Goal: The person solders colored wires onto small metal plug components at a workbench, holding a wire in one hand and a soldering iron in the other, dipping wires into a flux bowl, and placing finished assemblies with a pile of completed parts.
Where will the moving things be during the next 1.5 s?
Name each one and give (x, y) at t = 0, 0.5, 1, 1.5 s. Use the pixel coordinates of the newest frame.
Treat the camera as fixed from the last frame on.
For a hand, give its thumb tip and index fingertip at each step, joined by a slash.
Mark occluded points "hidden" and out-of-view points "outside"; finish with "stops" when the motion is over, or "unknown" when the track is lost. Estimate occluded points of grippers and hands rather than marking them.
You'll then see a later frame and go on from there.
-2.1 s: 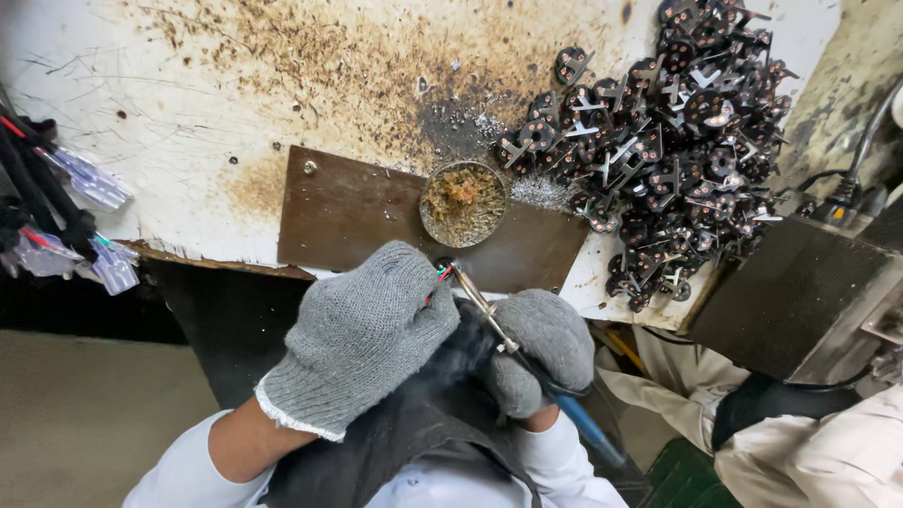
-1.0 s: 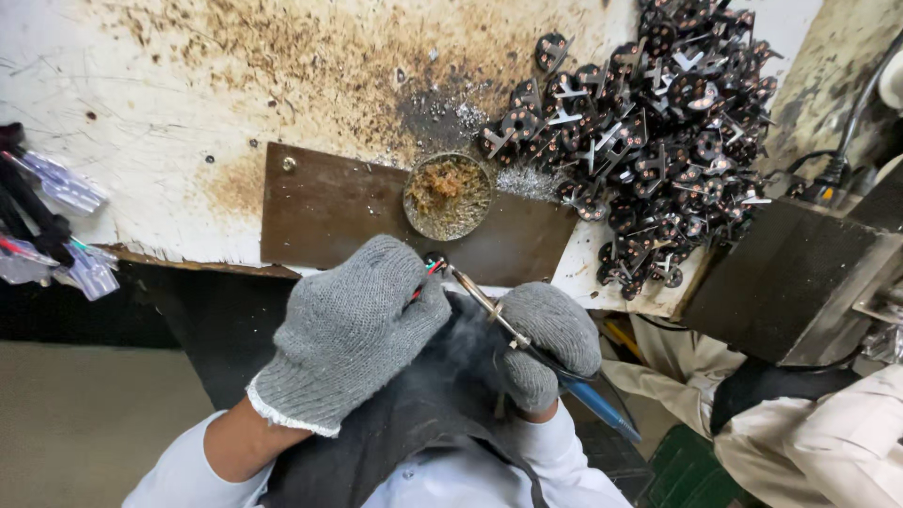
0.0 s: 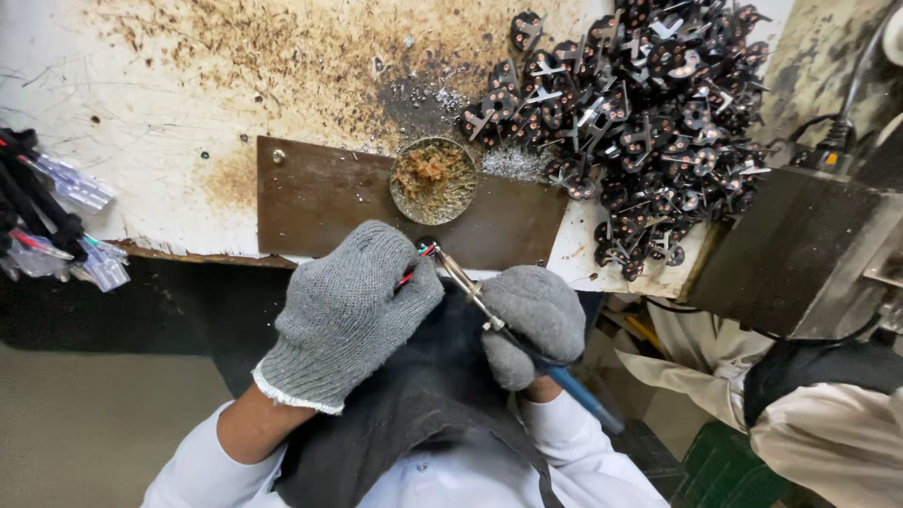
blue-handled soldering iron: (525, 347) (594, 298) (509, 186) (531, 244)
black cable with red, green and white wires: (406, 277) (415, 269) (417, 260) (407, 267)
left hand: (438, 273)/(411, 266) (431, 266)/(407, 272) (445, 256)/(418, 253) (428, 256)/(401, 262)
right hand: (481, 340)/(488, 295) (560, 265)/(592, 252) (509, 144)/(524, 102) (504, 228)/(516, 213)

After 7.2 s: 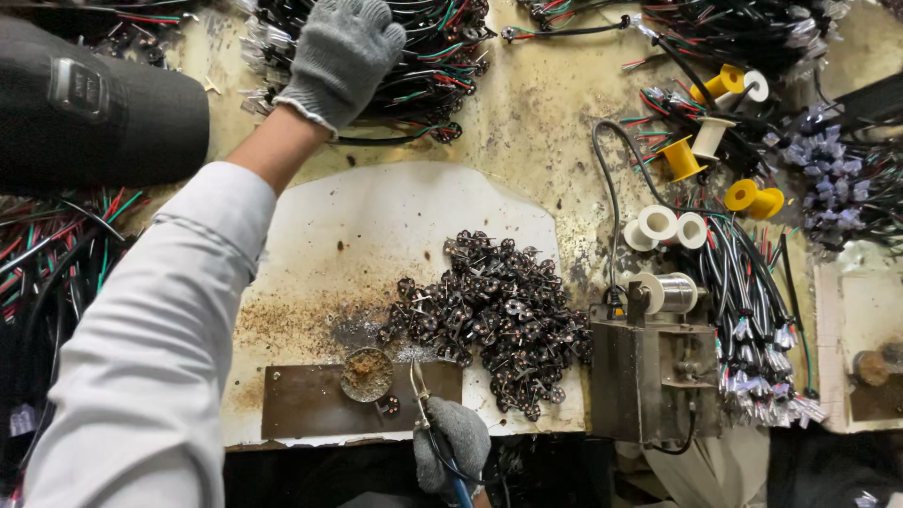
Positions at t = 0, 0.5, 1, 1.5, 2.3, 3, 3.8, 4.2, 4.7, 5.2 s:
blue-handled soldering iron: (439, 444) (438, 441) (463, 427) (468, 428) (454, 483) (450, 479) (460, 474) (466, 467) (465, 453) (475, 430)
black cable with red, green and white wires: hidden hidden hidden hidden outside (365, 491) (372, 481) outside (364, 498) (342, 479)
right hand: (414, 422)/(430, 397) (416, 419)/(428, 396) (439, 405)/(444, 381) (442, 401)/(448, 374) (415, 483)/(409, 462) (414, 464)/(444, 421) (411, 489)/(431, 449) (418, 486)/(446, 442) (425, 454)/(456, 409) (439, 431)/(469, 395)

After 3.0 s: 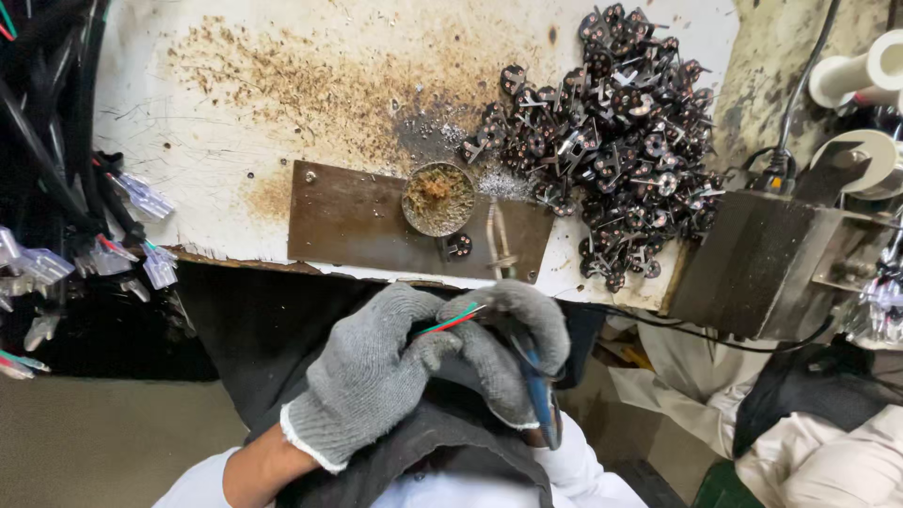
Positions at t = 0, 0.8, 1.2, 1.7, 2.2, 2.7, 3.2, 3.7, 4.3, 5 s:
blue-handled soldering iron: (521, 339) (521, 333) (538, 328) (546, 315) (562, 291) (529, 304) (480, 324) (544, 356) (530, 360) (541, 356)
black cable with red, green and white wires: (416, 336) (420, 325) (414, 358) (420, 344) (394, 320) (399, 258) (384, 296) (410, 300) stops
round black plug with metal contacts: (459, 246) (459, 246) (459, 246) (459, 246) (459, 246) (459, 246) (436, 270) stops
left hand: (442, 342)/(436, 315) (433, 318)/(430, 302) (456, 352)/(447, 346) (447, 339)/(440, 329) (427, 309)/(417, 296) (422, 232)/(411, 228) (408, 289)/(402, 271) (420, 302)/(415, 285) stops
right hand: (475, 315)/(523, 273) (456, 337)/(491, 301) (470, 338)/(522, 298) (491, 307)/(544, 263) (510, 284)/(564, 249) (485, 277)/(517, 266) (467, 292)/(468, 276) (497, 347)/(501, 322) (492, 340)/(491, 321) (499, 340)/(498, 319)

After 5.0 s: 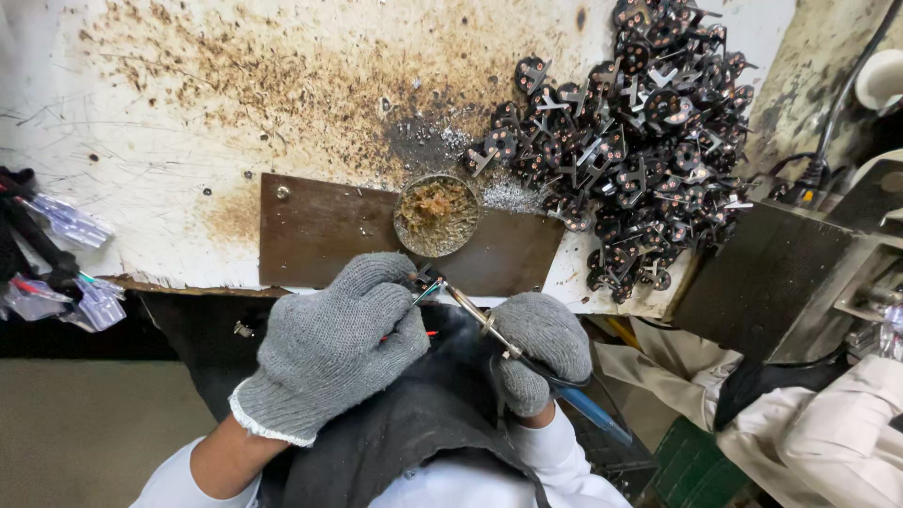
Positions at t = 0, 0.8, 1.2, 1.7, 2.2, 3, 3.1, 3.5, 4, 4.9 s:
blue-handled soldering iron: (539, 370) (539, 359) (535, 363) (536, 356) (541, 352) (593, 337) (587, 338) (550, 338) (616, 361) (564, 297)
black cable with red, green and white wires: (405, 313) (410, 305) (412, 304) (412, 302) (414, 300) stops
right hand: (496, 353)/(494, 326) (493, 348)/(496, 316) (493, 344)/(497, 315) (494, 340)/(497, 311) (497, 333)/(507, 309) (559, 305)/(589, 303) (551, 311)/(574, 293) (508, 288)/(518, 274) (572, 313)/(572, 287) (550, 280)/(552, 247)

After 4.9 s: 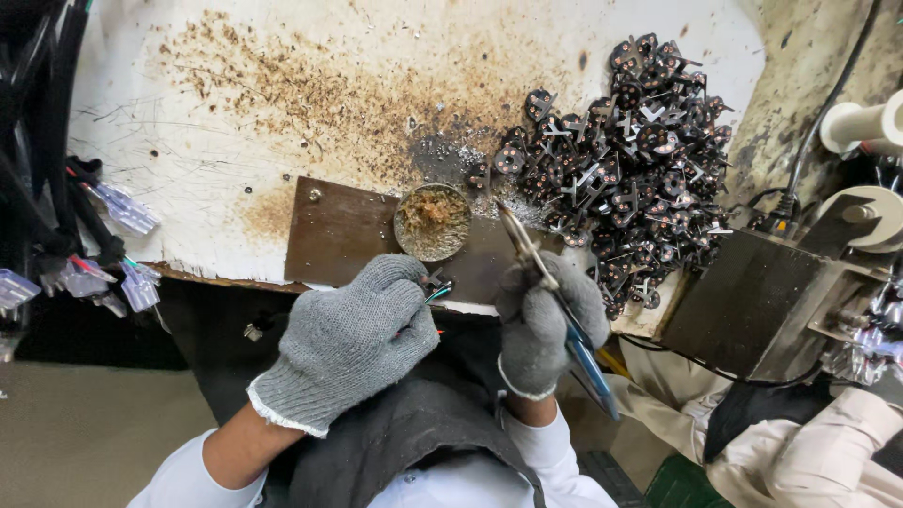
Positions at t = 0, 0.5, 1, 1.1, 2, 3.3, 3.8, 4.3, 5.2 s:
blue-handled soldering iron: (562, 310) (559, 322) (515, 394) (483, 335) (513, 355) (482, 337) (457, 337) (465, 325) (509, 376)
black cable with red, green and white wires: (425, 302) (425, 300) (429, 296) (430, 293) (422, 338) (365, 319) (387, 291) (389, 310) (407, 310)
round black plug with metal contacts: (440, 284) (440, 282) (443, 281) (443, 282) (444, 302) (424, 303) (422, 293) (420, 283) (423, 281)
left hand: (429, 317)/(411, 309) (429, 317)/(412, 308) (432, 306)/(414, 298) (431, 303)/(416, 291) (428, 372)/(431, 339) (398, 306)/(382, 299) (398, 294)/(394, 292) (412, 308)/(398, 297) (426, 311)/(407, 297)
right hand: (549, 294)/(551, 264) (571, 362)/(621, 323) (490, 390)/(497, 307) (523, 398)/(524, 308) (455, 362)/(513, 318) (419, 310)/(464, 284) (425, 305)/(445, 301) (435, 293)/(455, 290) (468, 370)/(476, 336)

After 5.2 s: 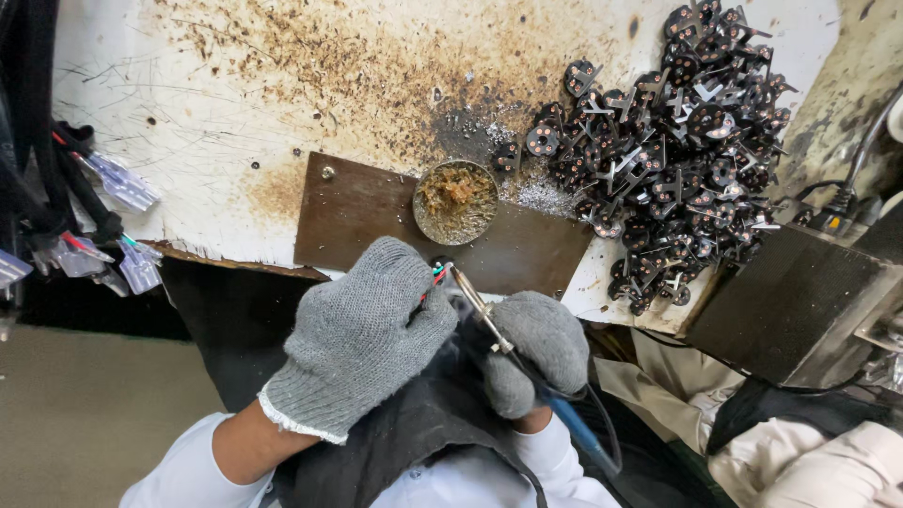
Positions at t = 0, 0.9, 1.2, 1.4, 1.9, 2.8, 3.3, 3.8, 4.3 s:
blue-handled soldering iron: (528, 370) (547, 374) (526, 379) (514, 379) (543, 354) (554, 206) (556, 229) (572, 244) (519, 331)
black cable with red, green and white wires: (423, 298) (436, 282) (437, 282) (438, 278) (432, 285) (387, 277) (360, 273) (366, 264) (372, 264)
round black plug with metal contacts: (442, 268) (445, 270) (443, 269) (444, 265) (443, 263) (404, 250) (380, 242) stops
round black plug with metal contacts: hidden hidden hidden hidden hidden (514, 162) (516, 176) (524, 189) (480, 267)
left hand: (443, 300)/(424, 285) (442, 302)/(424, 293) (446, 303)/(424, 298) (449, 298)/(431, 282) (447, 283)/(427, 280) (451, 279)/(433, 277) (387, 262)/(369, 265) (383, 261)/(361, 264) (387, 267)/(374, 253)
right hand: (485, 362)/(494, 326) (498, 354)/(510, 327) (475, 365)/(492, 334) (475, 363)/(494, 332) (488, 333)/(491, 317) (543, 162)/(571, 126) (537, 194)/(553, 165) (541, 211)/(569, 184) (484, 283)/(489, 269)

